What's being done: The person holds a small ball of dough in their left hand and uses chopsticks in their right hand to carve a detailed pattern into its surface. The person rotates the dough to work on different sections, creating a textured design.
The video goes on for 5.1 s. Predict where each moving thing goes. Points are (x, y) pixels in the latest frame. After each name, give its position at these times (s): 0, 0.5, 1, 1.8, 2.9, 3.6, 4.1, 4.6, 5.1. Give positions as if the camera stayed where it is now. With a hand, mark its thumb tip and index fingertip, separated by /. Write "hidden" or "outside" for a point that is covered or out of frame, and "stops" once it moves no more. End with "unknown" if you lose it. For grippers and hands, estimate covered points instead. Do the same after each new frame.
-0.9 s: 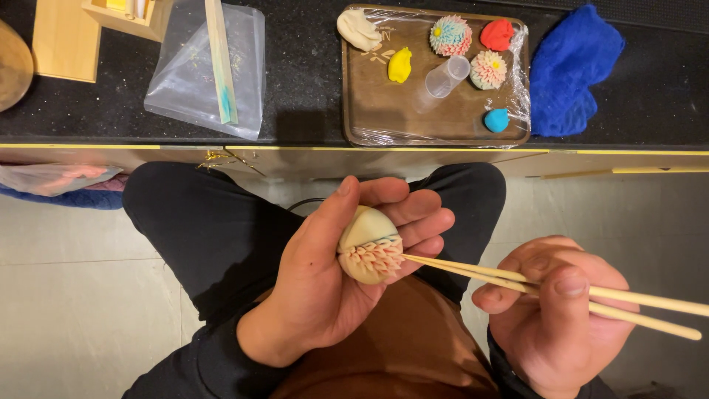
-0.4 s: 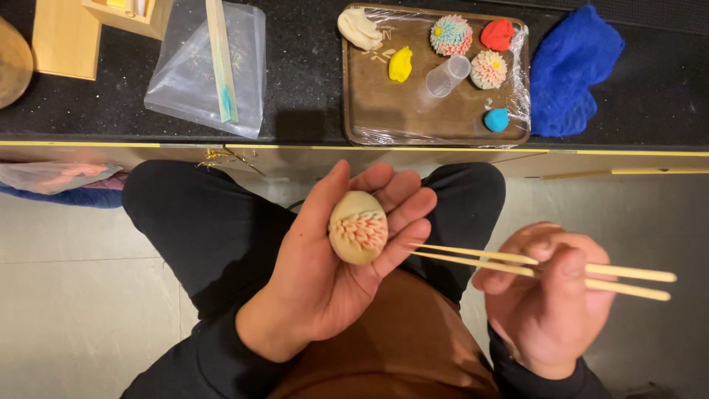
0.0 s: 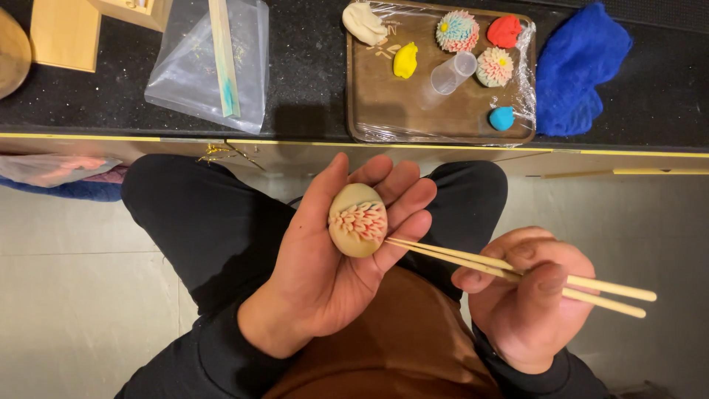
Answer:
pair of wooden chopsticks: (521, 275) (516, 275) (516, 274) (538, 284) (525, 280) (533, 282) (537, 285) (538, 290) (626, 245)
left hand: (343, 161)/(384, 168) (344, 160)/(384, 168) (344, 160)/(386, 168) (341, 163)/(385, 172) (339, 163)/(384, 171) (343, 163)/(389, 172) (343, 166)/(392, 176) (340, 166)/(389, 176) (321, 168)/(373, 170)
right hand: (554, 274)/(519, 257) (542, 277)/(510, 257) (538, 275)/(510, 256) (567, 285)/(531, 269) (534, 265)/(503, 263) (538, 265)/(508, 263) (543, 263)/(482, 289) (543, 270)/(508, 276) (658, 243)/(645, 243)

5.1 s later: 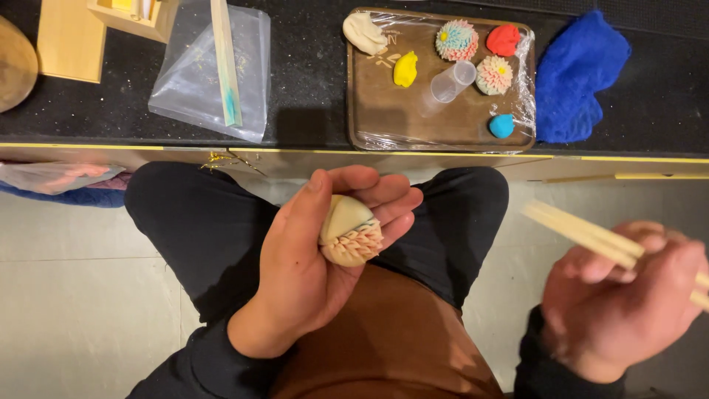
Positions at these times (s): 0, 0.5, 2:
cream dough ball with carved pink petals: (350, 231) (346, 205) (349, 205)
pair of wooden chopsticks: (626, 253) (613, 159) (623, 190)
left hand: (321, 177)/(373, 179) (318, 157)/(368, 161) (327, 175)/(358, 159)
right hand: (657, 251)/(645, 251) (629, 146)/(616, 147) (629, 173)/(607, 173)

